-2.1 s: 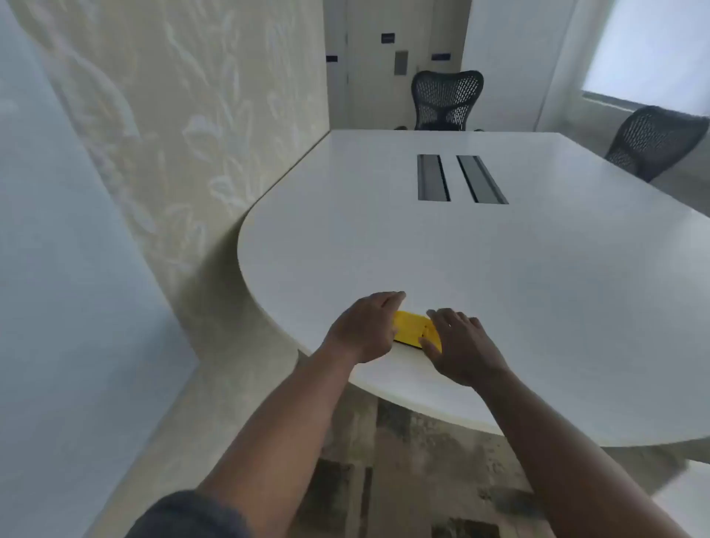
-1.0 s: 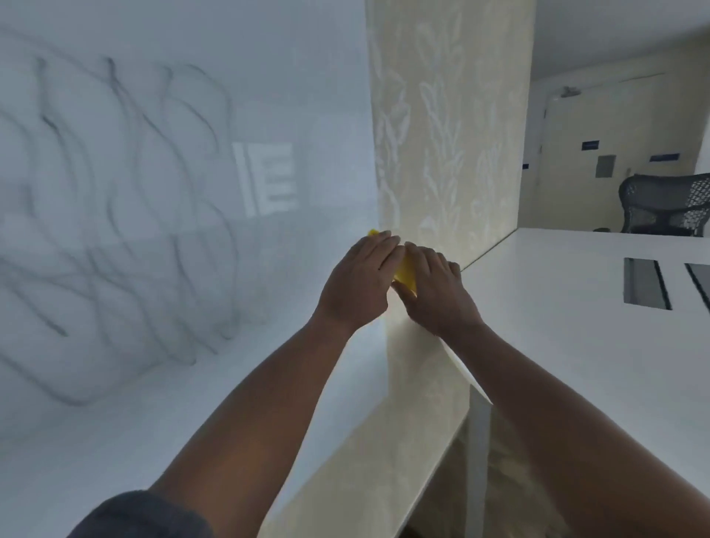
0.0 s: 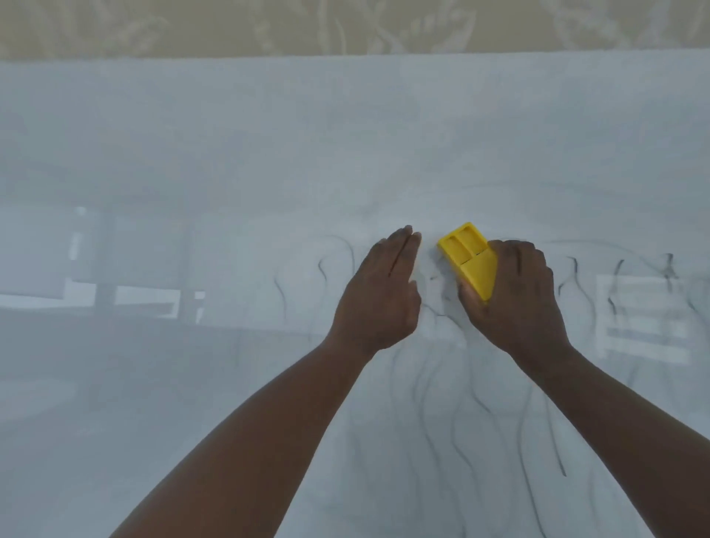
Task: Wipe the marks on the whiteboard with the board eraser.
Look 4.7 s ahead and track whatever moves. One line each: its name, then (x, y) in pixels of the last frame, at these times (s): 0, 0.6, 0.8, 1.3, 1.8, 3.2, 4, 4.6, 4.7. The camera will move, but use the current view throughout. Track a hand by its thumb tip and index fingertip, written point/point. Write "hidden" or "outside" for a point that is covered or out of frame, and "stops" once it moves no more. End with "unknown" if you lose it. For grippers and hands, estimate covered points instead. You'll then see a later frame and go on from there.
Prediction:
yellow board eraser: (472, 263) (355, 218) (278, 256) (231, 428) (392, 531) (477, 392) (284, 376) (472, 264) (511, 257)
left hand: (405, 284)/(407, 239) (202, 285)/(193, 249) (200, 289)/(193, 252) (203, 326)/(190, 288) (250, 332)/(244, 290) (253, 333)/(243, 291) (242, 329)/(243, 293) (356, 285)/(347, 242) (376, 280)/(364, 237)
right hand: (466, 277)/(498, 249) (344, 231)/(373, 201) (271, 267)/(290, 236) (227, 443)/(234, 405) outside/(418, 516) (454, 384)/(505, 388) (276, 381)/(303, 356) (458, 272)/(495, 252) (496, 265)/(535, 245)

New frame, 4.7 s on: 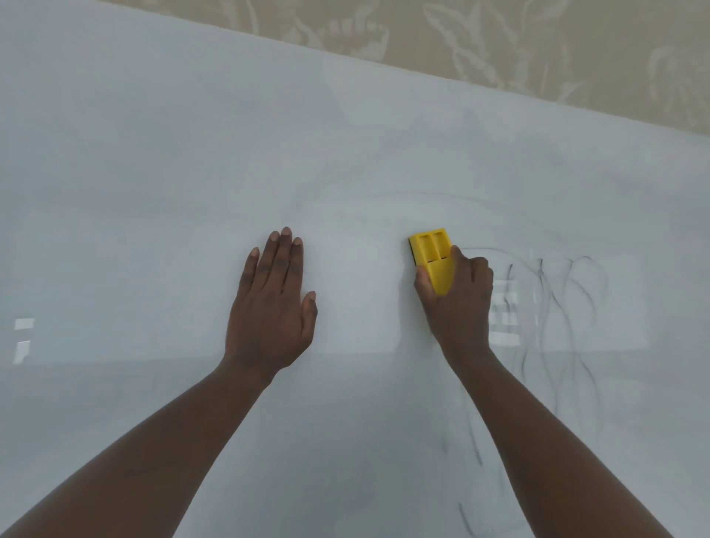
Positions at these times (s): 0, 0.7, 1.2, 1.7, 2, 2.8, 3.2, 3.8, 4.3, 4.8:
yellow board eraser: (435, 263) (618, 284) (525, 215) (323, 227) (310, 231) (579, 252) (634, 337) (606, 505) (426, 527) (578, 462)
left hand: (305, 292)/(289, 243) (369, 307)/(351, 260) (370, 306)/(353, 260) (362, 319)/(333, 281) (352, 338)/(329, 297) (385, 321)/(366, 276) (386, 324)/(371, 278) (387, 342)/(374, 294) stops
right hand: (422, 271)/(454, 251) (609, 273)/(631, 278) (511, 216)/(530, 217) (318, 240)/(336, 202) (311, 245)/(326, 205) (573, 258)/(595, 248) (633, 357)/(644, 328) (589, 515)/(618, 499) outside/(443, 502) (564, 456)/(598, 452)

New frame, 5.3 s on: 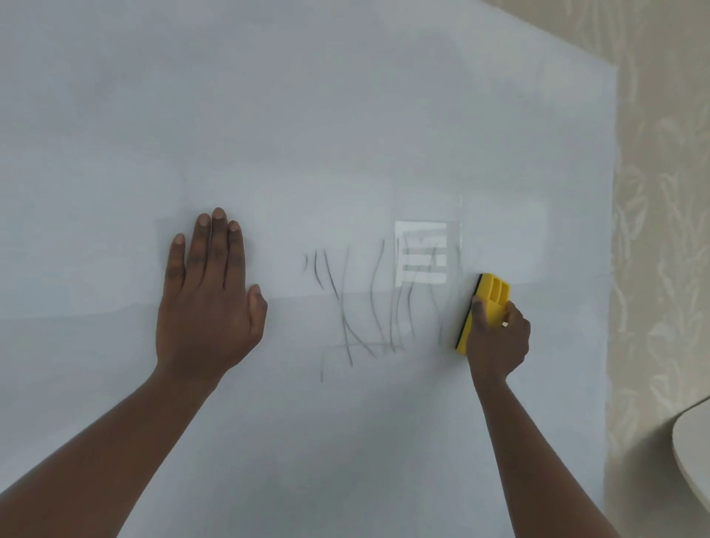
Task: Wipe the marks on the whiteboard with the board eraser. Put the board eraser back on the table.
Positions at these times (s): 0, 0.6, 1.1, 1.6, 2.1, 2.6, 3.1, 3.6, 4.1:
yellow board eraser: (486, 311) (349, 241) (317, 360) (489, 310) (325, 311) (312, 346) (240, 435) (423, 464) outside
left hand: (248, 281)/(223, 222) (245, 278)/(223, 221) (239, 281)/(219, 226) (241, 283)/(220, 228) (242, 285)/(220, 231) (233, 344)/(218, 284) (216, 459)/(216, 397) (370, 478)/(374, 420) outside
right hand: (480, 300)/(507, 305) (334, 248)/(367, 222) (306, 370)/(337, 337) (483, 301)/(509, 302) (314, 317)/(344, 286) (310, 354)/(325, 318) (241, 466)/(242, 392) (452, 499)/(452, 436) outside

